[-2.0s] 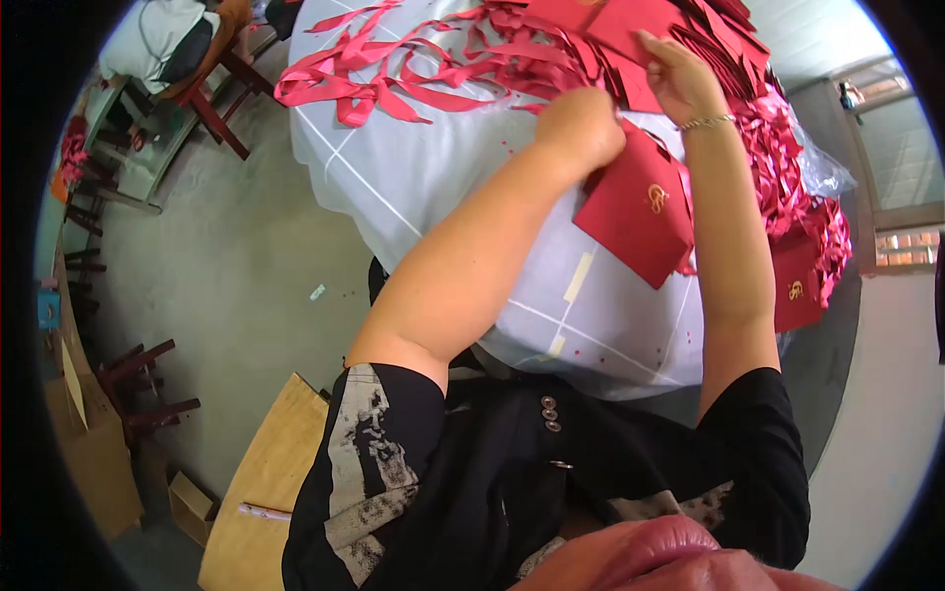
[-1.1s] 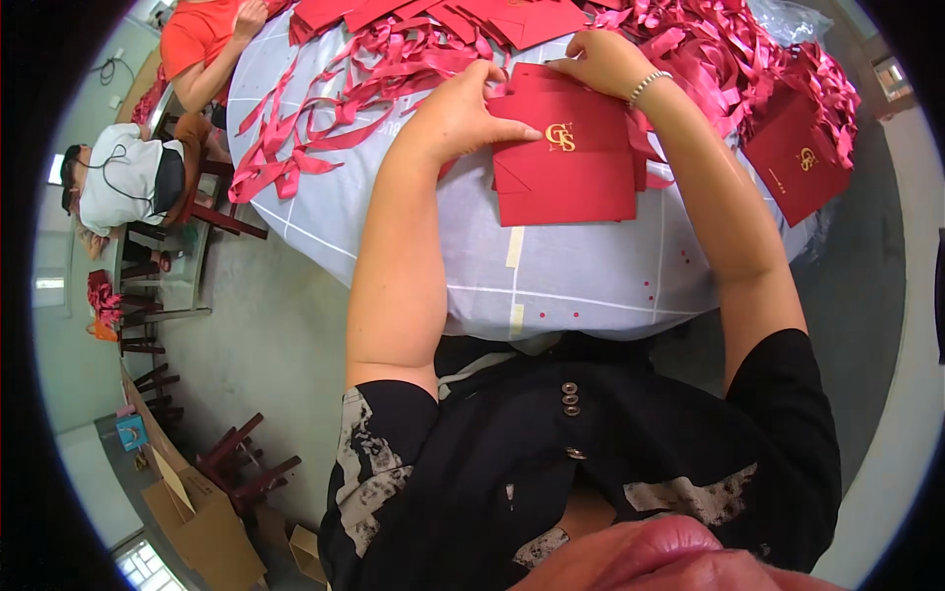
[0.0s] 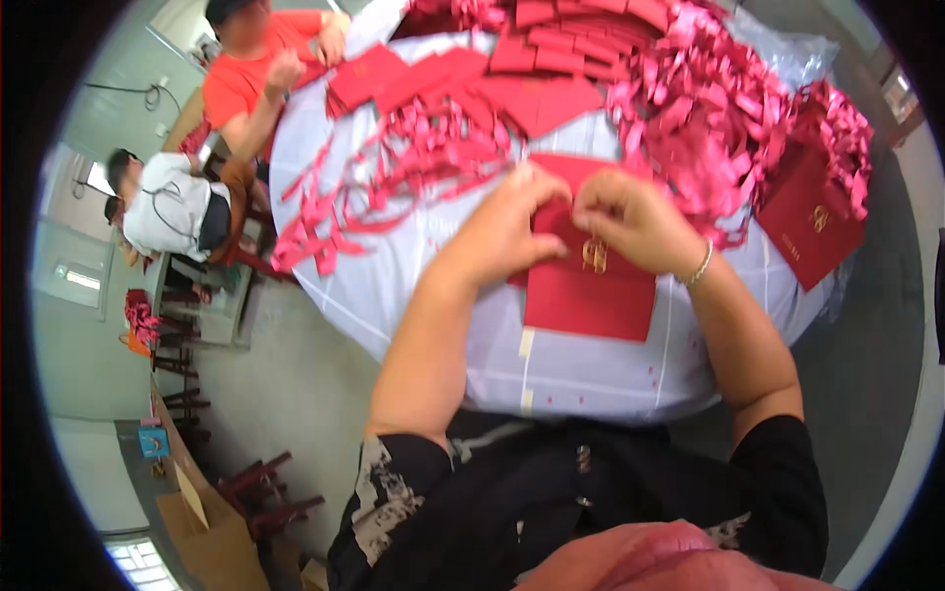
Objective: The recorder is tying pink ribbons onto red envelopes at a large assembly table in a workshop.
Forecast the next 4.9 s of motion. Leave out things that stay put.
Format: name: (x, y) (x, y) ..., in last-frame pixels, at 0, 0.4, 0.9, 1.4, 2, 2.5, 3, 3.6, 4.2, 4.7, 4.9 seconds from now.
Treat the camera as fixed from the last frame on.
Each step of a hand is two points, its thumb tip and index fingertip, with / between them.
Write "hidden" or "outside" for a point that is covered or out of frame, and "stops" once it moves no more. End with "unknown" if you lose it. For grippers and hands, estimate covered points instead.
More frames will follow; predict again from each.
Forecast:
red paper gift bag with gold logo: (592, 278) (588, 274) (591, 281) (605, 273) (607, 256) (599, 261) (599, 265) (601, 262) (616, 289) (622, 297) (622, 298)
pink satin ribbon: (666, 225) (668, 229) hidden hidden hidden hidden hidden hidden (612, 251) (628, 262) (628, 265)
left hand: (560, 251)/(567, 201) (558, 247)/(560, 206) (558, 246)/(559, 204) (562, 228)/(580, 197) (558, 232)/(558, 201) (554, 230)/(554, 198) (558, 227)/(561, 203) (555, 218)/(557, 195) (583, 237)/(597, 222) (589, 245)/(599, 220) (591, 249)/(603, 226)
right hand: (580, 224)/(586, 218) (575, 241)/(575, 238) (579, 241)/(579, 239) (590, 214)/(594, 217) (607, 174)/(598, 166) (585, 216)/(582, 212) (580, 208)/(579, 207) (582, 223)/(575, 206) (604, 228)/(594, 211) (599, 219)/(604, 224) (595, 229)/(603, 222)

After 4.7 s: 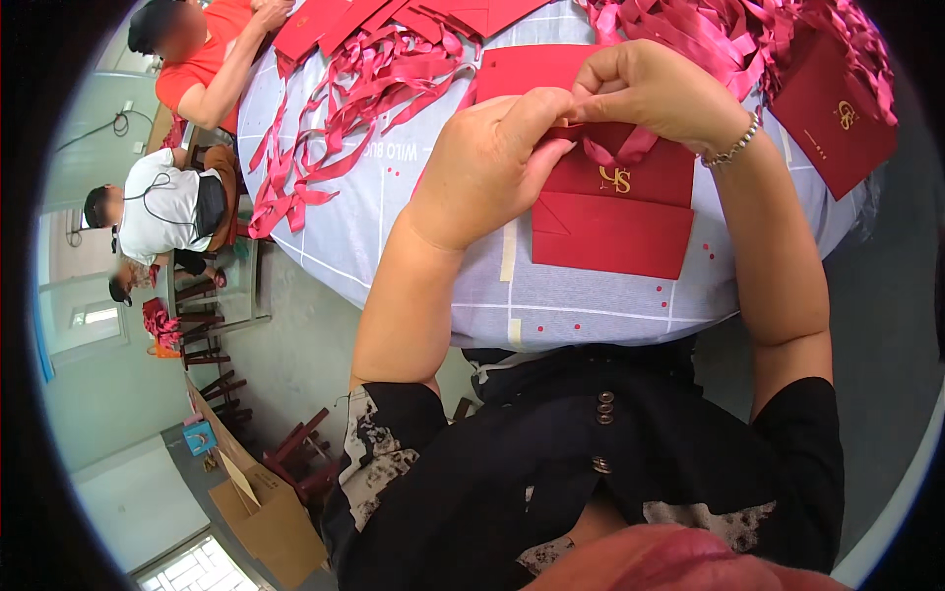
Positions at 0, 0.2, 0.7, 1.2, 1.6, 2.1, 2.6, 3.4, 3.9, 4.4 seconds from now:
red paper gift bag with gold logo: (614, 199) (617, 200) (592, 185) (546, 175) (524, 178) (539, 188) (545, 176) (557, 179) (554, 189) (550, 191)
pink satin ribbon: (617, 157) (618, 161) (561, 116) (572, 115) (543, 116) (560, 110) (574, 68) (552, 130) (553, 139) (559, 145)
left hand: (564, 141)/(568, 108) (568, 145)/(575, 115) (527, 111)/(522, 99) (488, 106)/(472, 113) (525, 97)/(513, 78) (515, 124)/(506, 120) (505, 109)/(506, 113) (525, 113)/(521, 109) (532, 123)/(529, 110) (526, 130)/(528, 111)
right hand: (574, 109)/(582, 114) (571, 121)/(581, 112) (569, 126)/(563, 98) (617, 80)/(618, 64) (581, 113)/(569, 109) (624, 91)/(615, 84) (689, 9)/outside (578, 100)/(567, 94) (563, 104)/(563, 96) (570, 116)/(561, 103)

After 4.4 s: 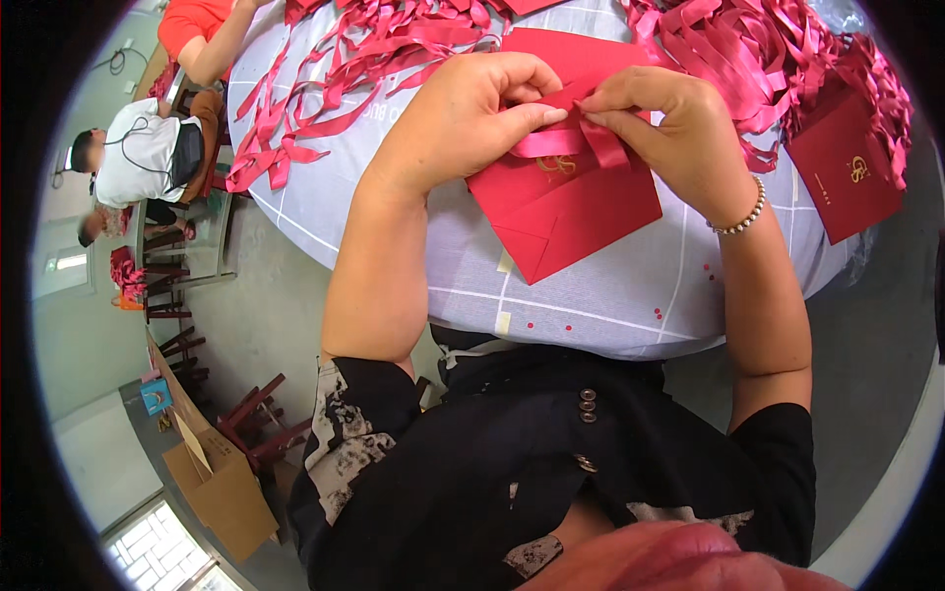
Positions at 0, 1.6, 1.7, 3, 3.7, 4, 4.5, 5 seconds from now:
red paper gift bag with gold logo: (564, 186) (560, 202) (566, 202) (661, 193) (594, 191) (598, 191) (591, 199) (608, 180)
pink satin ribbon: (579, 140) (554, 141) (561, 129) (557, 143) (536, 108) (549, 75) (548, 66) (548, 66)
pink satin ribbon: hidden hidden hidden (698, 87) (657, 118) (679, 117) hidden hidden
left hand: (547, 119)/(552, 99) (548, 118)/(547, 116) (550, 118)/(550, 118) (514, 138)/(535, 107) (548, 119)/(548, 95) (518, 39)/(509, 34) (549, 144)/(554, 109) (549, 137)/(546, 117)
right hand: (597, 114)/(590, 99) (590, 148)/(590, 142) (587, 139)/(597, 135) (682, 24)/(673, 43) (674, 94)/(665, 82) (698, 80)/(696, 72) (590, 129)/(574, 116) (617, 98)/(598, 79)

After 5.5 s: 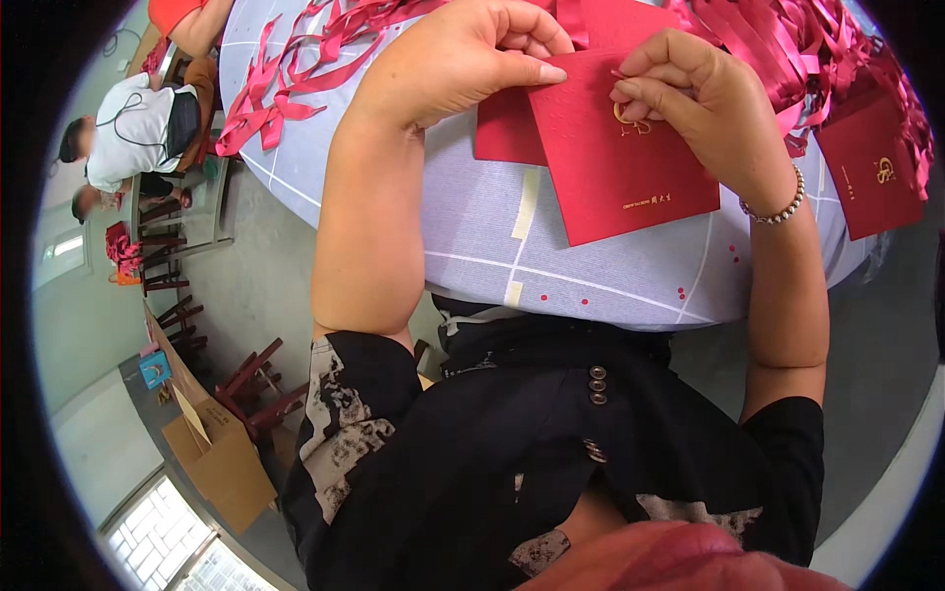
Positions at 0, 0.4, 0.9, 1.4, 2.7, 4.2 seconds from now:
red paper gift bag with gold logo: (628, 145) (626, 147) (637, 157) (637, 172) (644, 218) (641, 226)
pink satin ribbon: (573, 22) (573, 22) (573, 22) (573, 22) (617, 22) (654, 72)
pink satin ribbon: hidden hidden hidden hidden (706, 189) (693, 169)
left hand: (553, 82)/(567, 63) (554, 79)/(567, 58) (570, 90)/(582, 71) (572, 91)/(585, 74) (619, 130)/(644, 108) (610, 141)/(630, 126)
right hand: (632, 77)/(623, 80) (611, 86)/(611, 78) (611, 87)/(622, 84) (612, 89)/(613, 84) (660, 121)/(640, 103) (650, 52)/(679, 42)

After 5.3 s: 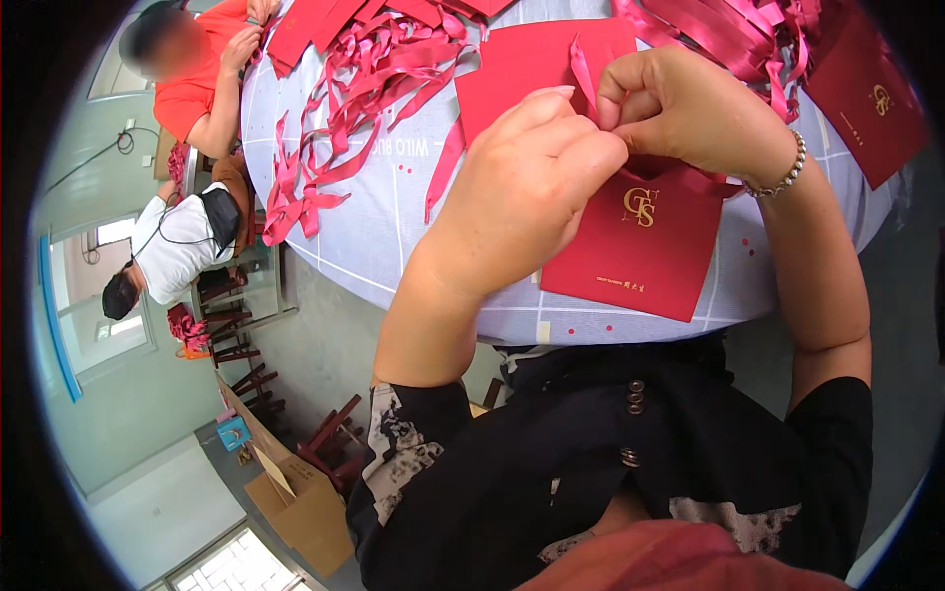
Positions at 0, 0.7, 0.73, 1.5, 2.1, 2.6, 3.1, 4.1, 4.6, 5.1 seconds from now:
red paper gift bag with gold logo: (635, 228) (636, 215) (629, 213) (599, 192) (580, 184) (588, 193) (569, 169) (573, 176) stops
pink satin ribbon: (583, 74) (555, 67) (555, 66) (551, 68) (533, 68) (569, 67) (561, 47) (558, 51) (547, 53) (541, 60)
pink satin ribbon: (691, 177) (632, 141) (633, 137) (593, 109) (647, 89) (610, 233) (563, 137) (604, 155) (600, 182) (589, 157)
left hand: (592, 167)/(608, 158) (571, 147)/(579, 125) (563, 139)/(567, 120) (520, 108)/(501, 116) (515, 92)/(483, 90) (579, 134)/(572, 108) (535, 100)/(523, 89) (549, 106)/(536, 92) (562, 112)/(546, 107) (552, 112)/(548, 106)
right hand: (617, 142)/(620, 136) (621, 11)/(624, 5) (616, 21)/(623, 16) (647, 83)/(642, 74) (793, 71)/(798, 66) (652, 201)/(698, 174) (605, 118)/(612, 112) (595, 91)/(601, 82) (585, 93)/(599, 95) (578, 107)/(589, 97)

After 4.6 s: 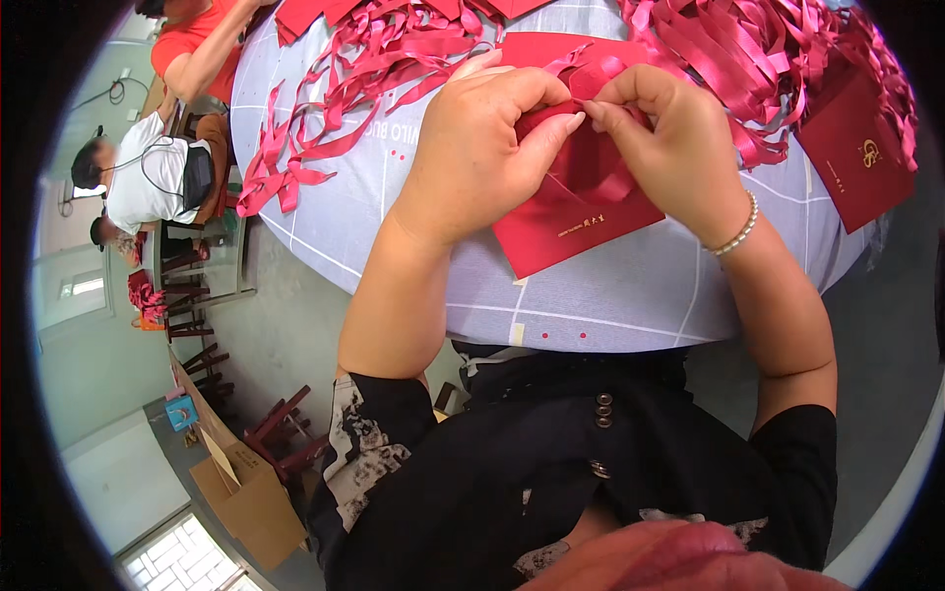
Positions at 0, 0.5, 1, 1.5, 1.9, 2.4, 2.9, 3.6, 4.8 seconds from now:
red paper gift bag with gold logo: (576, 185) (577, 187) (626, 217) (651, 247) (652, 236) (627, 232) (608, 211) (815, 89) (858, 160)
red paper gift bag with gold logo: (579, 119) (579, 119) (579, 119) (579, 119) (579, 119) (579, 119) (579, 119) (568, 139) (573, 189)
pink satin ribbon: (569, 62) (560, 67) (591, 102) (610, 130) (611, 129) (604, 114) (626, 79) hidden hidden
pink satin ribbon: (598, 192) (589, 168) (645, 239) (652, 264) (641, 240) (618, 229) (689, 132) (715, 114) hidden
left hand: (574, 120)/(559, 112) (562, 119)/(559, 112) (600, 197)/(615, 187) (621, 220)/(630, 213) (614, 221)/(629, 207) (611, 190)/(622, 183) (580, 131)/(590, 112) (557, 90)/(538, 45) (559, 142)/(519, 99)
right hand: (598, 106)/(609, 110) (587, 118)/(599, 111) (658, 134)/(645, 119) (673, 215)/(673, 196) (659, 56)/(628, 63) (609, 81)/(611, 87) (703, 8)/(688, 14) (905, 123)/(900, 115) (701, 82)/(710, 82)

